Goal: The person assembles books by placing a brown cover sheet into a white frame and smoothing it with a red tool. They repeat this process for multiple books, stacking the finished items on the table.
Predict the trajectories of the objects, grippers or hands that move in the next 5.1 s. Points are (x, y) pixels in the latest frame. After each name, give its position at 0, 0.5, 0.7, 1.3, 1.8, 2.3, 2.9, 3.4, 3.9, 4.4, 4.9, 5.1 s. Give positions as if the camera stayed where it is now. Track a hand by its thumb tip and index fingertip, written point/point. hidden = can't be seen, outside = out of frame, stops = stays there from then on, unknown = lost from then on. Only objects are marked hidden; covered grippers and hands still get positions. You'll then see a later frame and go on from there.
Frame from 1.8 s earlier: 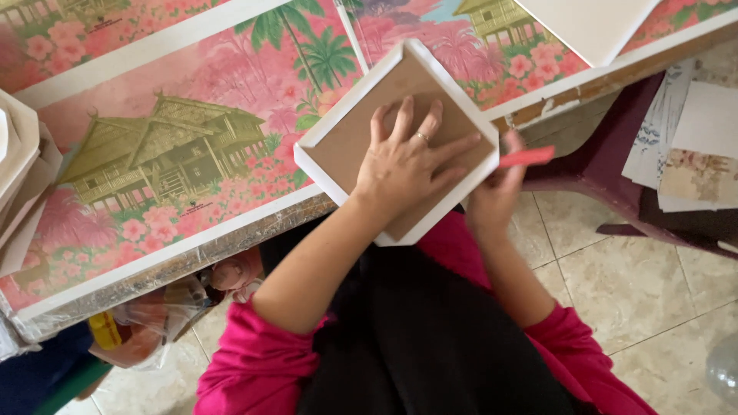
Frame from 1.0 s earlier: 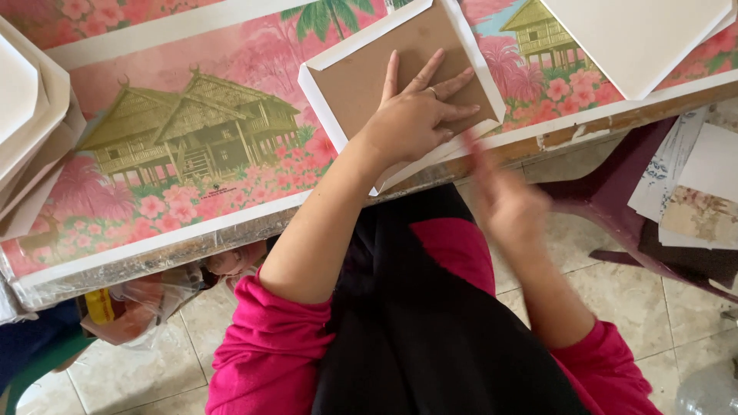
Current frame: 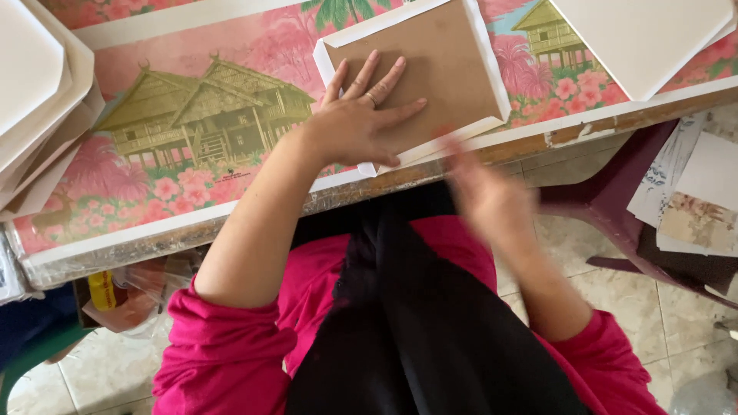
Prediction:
red utility knife: (453, 153) (445, 212) (507, 179) (548, 197) (690, 72) (608, 35) (597, 90) (634, 124) (459, 202) (491, 202) (514, 145) (521, 132)
brown board with white paper cover: (412, 81) (388, 137) outside (480, 238) (650, 3) outside (690, 37) stops
brown board with white paper cover: (25, 63) (25, 63) (25, 63) (25, 63) (25, 63) (25, 63) outside outside (419, 124) (426, 128) (417, 86) (417, 90)
left hand: (398, 170)/(425, 105) (371, 158)/(375, 139) (276, 99)/(276, 83) (399, 159)/(395, 143) (339, 159)/(333, 133) (268, 134)/(265, 112) (47, 153)/(54, 160) outside (434, 123)/(451, 95) (471, 152)/(490, 114) (462, 147)/(482, 108) (458, 144)/(481, 109)
right hand: (451, 177)/(450, 143) (443, 233)/(448, 230) (493, 197)/(486, 182) (517, 209)/(535, 225) (646, 87)/(683, 78) (604, 68)/(613, 48) (593, 107)/(606, 112) (597, 136)/(623, 127) (449, 213)/(445, 214) (441, 209)/(474, 175) (509, 182)/(524, 150) (515, 166)/(521, 129)

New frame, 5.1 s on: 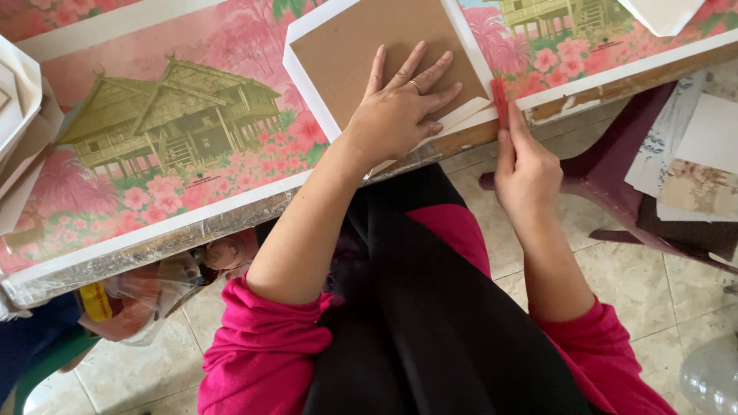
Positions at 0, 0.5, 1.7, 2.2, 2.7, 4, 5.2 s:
red utility knife: (502, 108) (400, 167) hidden (512, 139) (522, 122) (430, 203) outside
brown board with white paper cover: (390, 71) (388, 66) (430, 120) (419, 96) (389, 71) (345, 98) outside
left hand: (438, 125)/(460, 87) (381, 149)/(374, 116) (489, 180)/(487, 169) (486, 143)/(494, 127) (422, 160)/(461, 105) (371, 230)/(382, 129) (301, 177)/(293, 149)
right hand: (499, 144)/(501, 105) (426, 185)/(422, 154) (477, 183)/(475, 177) (478, 146)/(532, 120) (507, 158)/(520, 129) (444, 223)/(450, 204) outside

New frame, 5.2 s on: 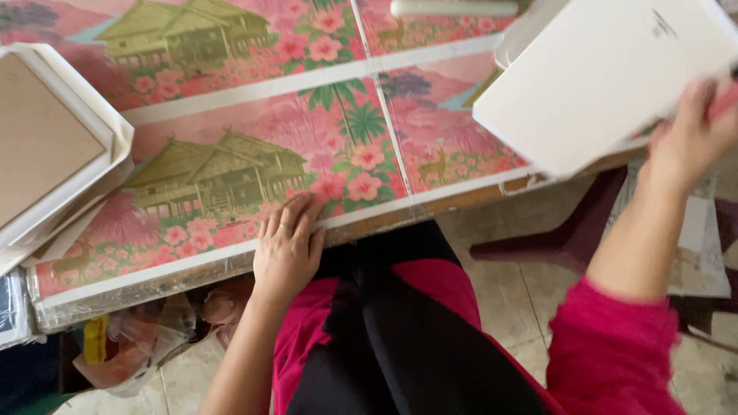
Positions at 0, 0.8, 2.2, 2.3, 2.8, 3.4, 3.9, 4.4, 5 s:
red utility knife: (722, 104) (546, 124) (530, 203) (512, 220) (488, 205) (433, 199) (441, 189) (402, 206) (486, 227)
brown board with white paper cover: (605, 75) (553, 69) (555, 118) stops
brown board with white paper cover: (40, 136) (40, 136) (247, 109) (336, 166) (380, 174) (373, 155) (372, 147) (373, 145) (410, 182)
left hand: (321, 229)/(318, 206) (326, 231)/(322, 209) (244, 153)/(242, 144) (370, 202)/(373, 194) (436, 218)/(442, 177) (386, 227)/(418, 171) (374, 216)/(369, 178) (347, 176)/(352, 169) (418, 253)/(427, 234)
right hand: (690, 93)/(697, 92) (562, 141)/(556, 116) (520, 219)/(518, 207) (506, 229)/(504, 218) (486, 232)/(487, 203) (437, 226)/(431, 196) (444, 213)/(440, 192) (400, 235)/(398, 219) (478, 240)/(484, 229)

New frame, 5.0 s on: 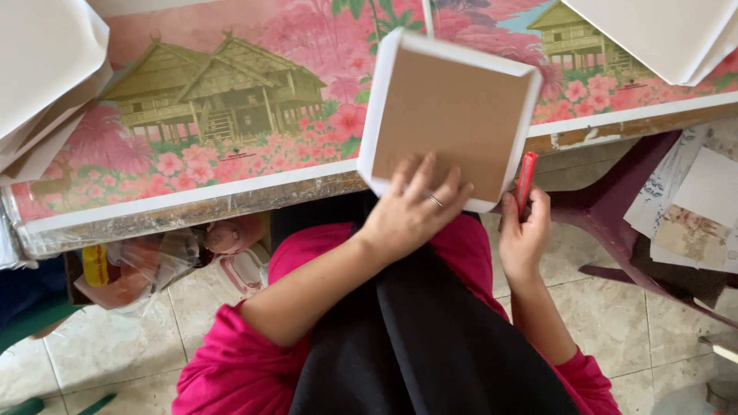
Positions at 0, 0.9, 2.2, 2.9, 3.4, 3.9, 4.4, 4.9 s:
red utility knife: (525, 182) (477, 152) (373, 246) (442, 226) (476, 145) (451, 158) (521, 120) (435, 170)
brown board with white paper cover: (450, 122) (434, 77) (438, 73) (429, 85) (384, 106) (383, 106) (380, 104) (375, 105)
left hand: (448, 207)/(462, 186) (463, 140)/(484, 118) (473, 139)/(469, 96) (436, 151)/(432, 143) (417, 167)/(413, 149) (426, 157)/(424, 162) (420, 144)/(424, 152) (419, 148)/(429, 124)
right hand: (513, 196)/(521, 184) (497, 178)/(500, 137) (382, 256)/(367, 238) (449, 248)/(453, 233) (455, 159)/(469, 130) (442, 155)/(452, 156) (507, 144)/(524, 115) (451, 184)/(454, 155)

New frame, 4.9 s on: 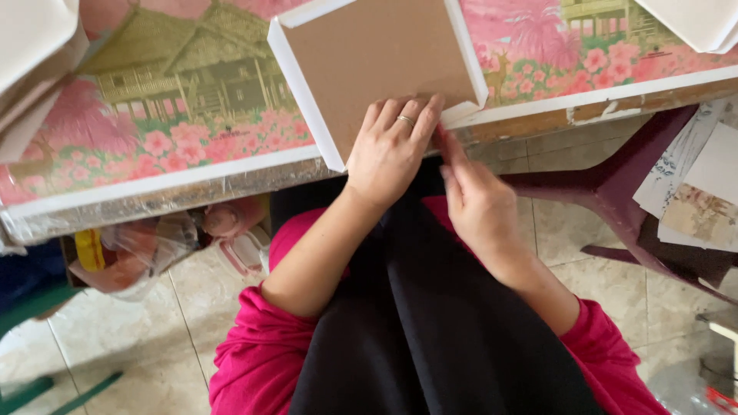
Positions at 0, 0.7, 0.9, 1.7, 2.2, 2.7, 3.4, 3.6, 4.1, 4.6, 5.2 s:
red utility knife: (442, 143) (437, 148) (440, 144) (402, 136) (456, 100) (538, 147) (645, 53) (678, 41) (659, 89) (659, 77) (573, 141)
brown board with white paper cover: (378, 69) (348, 51) (347, 44) (325, 38) (334, 57) (446, 110) outside outside stops
brown board with white paper cover: (30, 32) (30, 32) (30, 32) (30, 32) (30, 32) (30, 32) (30, 32) (30, 32) outside outside (423, 61)
left hand: (426, 119)/(437, 91) (367, 130)/(350, 117) (376, 138)/(362, 112) (376, 122)/(364, 123) (347, 121)/(359, 100) (326, 159)/(338, 144) (346, 135)/(352, 119) (346, 138)/(352, 123) (117, 59)/outside outside outside
right hand: (459, 158)/(463, 127) (447, 169)/(443, 141) (451, 165)/(449, 136) (419, 156)/(412, 123) (454, 134)/(453, 104) (519, 149)/(513, 137) (640, 32)/(621, 32) (656, 14)/(648, 16) (668, 52)/(665, 40) (643, 60)/(639, 57) (561, 135)/(561, 123)

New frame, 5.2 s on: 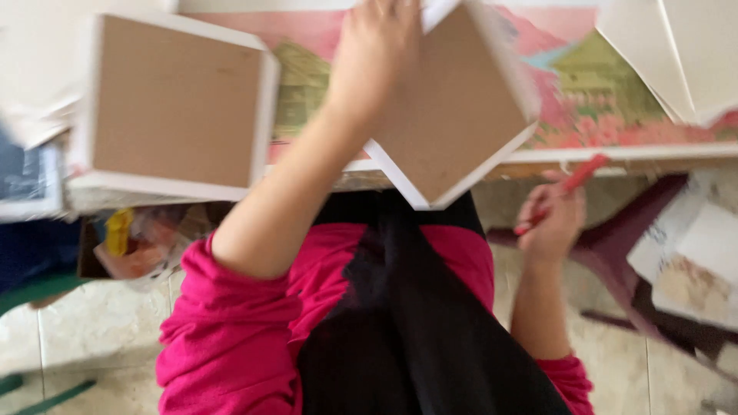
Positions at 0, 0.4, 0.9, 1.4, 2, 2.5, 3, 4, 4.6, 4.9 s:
red utility knife: (563, 194) (504, 204) (548, 180) (542, 177) (523, 154) (393, 207) (502, 208) (551, 191) (508, 179) (511, 173)
brown board with white paper cover: (444, 104) (463, 129) (469, 107) (483, 84) (479, 86) (471, 93) (465, 145) (471, 114) (472, 102) (479, 88)
left hand: (423, 41)/(425, 13) (464, 206)/(484, 189) (471, 182)/(466, 178) (483, 146)/(481, 147) (448, 165)/(443, 129) (438, 88)/(439, 56) (481, 209)/(502, 190) (448, 188)/(441, 183) (488, 171)/(517, 137) (457, 174)/(476, 133)
right hand: (553, 188)/(553, 178) (505, 189)/(513, 176) (519, 168)/(528, 160) (528, 196)/(536, 175) (501, 178)/(511, 151) (412, 230)/(403, 200) (498, 203)/(507, 192) (515, 177)/(526, 183) (518, 194)/(527, 162) (514, 194)/(517, 166)

